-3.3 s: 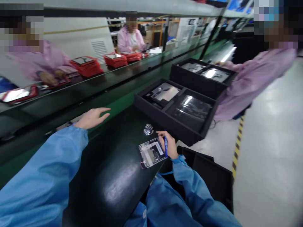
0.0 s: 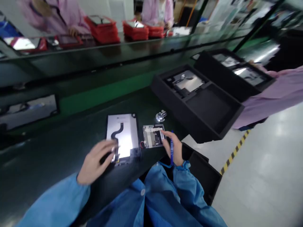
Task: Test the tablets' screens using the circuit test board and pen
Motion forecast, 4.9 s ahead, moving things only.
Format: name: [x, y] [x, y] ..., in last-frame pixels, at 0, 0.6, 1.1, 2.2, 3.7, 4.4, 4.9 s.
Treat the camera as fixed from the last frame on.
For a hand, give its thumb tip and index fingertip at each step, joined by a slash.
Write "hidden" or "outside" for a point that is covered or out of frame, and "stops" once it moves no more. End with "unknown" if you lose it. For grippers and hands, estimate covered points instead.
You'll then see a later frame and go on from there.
blue pen: [171, 151] [138, 154] [136, 153] [142, 142] [152, 141] [152, 141] [154, 146]
left hand: [117, 153]/[121, 148] [112, 143]/[114, 131] [113, 143]/[114, 132] [128, 141]/[131, 131] [139, 140]/[140, 139] [140, 140]/[141, 140] [122, 138]/[121, 127]
right hand: [163, 139]/[162, 133] [117, 149]/[126, 153] [121, 150]/[128, 155] [125, 137]/[133, 132] [148, 136]/[145, 132] [146, 137]/[144, 131] [141, 150]/[142, 128]

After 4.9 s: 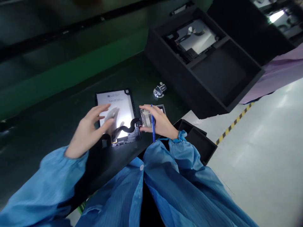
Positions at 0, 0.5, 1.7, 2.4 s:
blue pen: [153, 125] [146, 127] [166, 118] [166, 118]
left hand: [116, 119]/[113, 106] [91, 123]/[96, 120] [93, 113]/[105, 113] [95, 112]/[105, 111]
right hand: [139, 129]/[139, 106] [139, 139]/[133, 106] [161, 106]/[156, 109] [161, 107]/[157, 109]

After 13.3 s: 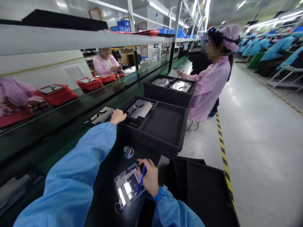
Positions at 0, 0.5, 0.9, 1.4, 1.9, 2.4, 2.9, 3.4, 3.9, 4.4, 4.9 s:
tablet screen panel with flex cable: [139, 110] [139, 108] [90, 125] [86, 195] [91, 192] [91, 186] stops
blue pen: [142, 178] [141, 181] [141, 189] [137, 189] [133, 192] [112, 203] [111, 203] [119, 183] [120, 191] [131, 175] [132, 179]
circuit test board: [129, 185] [129, 185] [128, 185] [131, 172] [124, 171] [124, 171] [124, 171] [124, 171] [124, 171] [125, 171] [127, 173]
right hand: [141, 168]/[139, 167] [140, 171]/[138, 168] [131, 183]/[129, 174] [127, 191]/[124, 178] [123, 179]/[121, 173] [90, 207]/[101, 210] [94, 206]/[102, 211] [104, 174]/[105, 172] [102, 188]/[106, 179] [123, 170]/[119, 166] [124, 173]/[119, 171]

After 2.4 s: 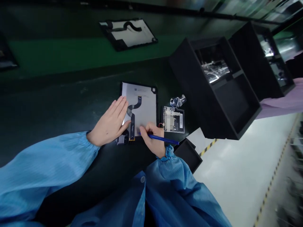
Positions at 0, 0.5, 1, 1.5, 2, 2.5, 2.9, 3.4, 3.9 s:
blue pen: [164, 139] [160, 137] [179, 129] [183, 138] [176, 127] [176, 131] [176, 131] [171, 128] [173, 137]
circuit test board: [174, 120] [174, 120] [174, 120] [174, 120] [173, 121] [174, 124] [174, 124] [173, 124] [181, 125]
left hand: [131, 121]/[129, 102] [130, 120]/[129, 102] [146, 111]/[147, 108] [164, 129]/[163, 124] [158, 119]/[158, 118] [162, 122]/[161, 120] [161, 122]/[161, 121] [159, 122]/[159, 121] [125, 119]/[122, 100]
right hand: [140, 127]/[148, 136] [141, 128]/[149, 137] [171, 111]/[162, 109] [167, 123]/[168, 117] [170, 119]/[169, 112] [170, 121]/[167, 116] [170, 121]/[168, 116] [163, 119]/[168, 111] [158, 139]/[165, 113]

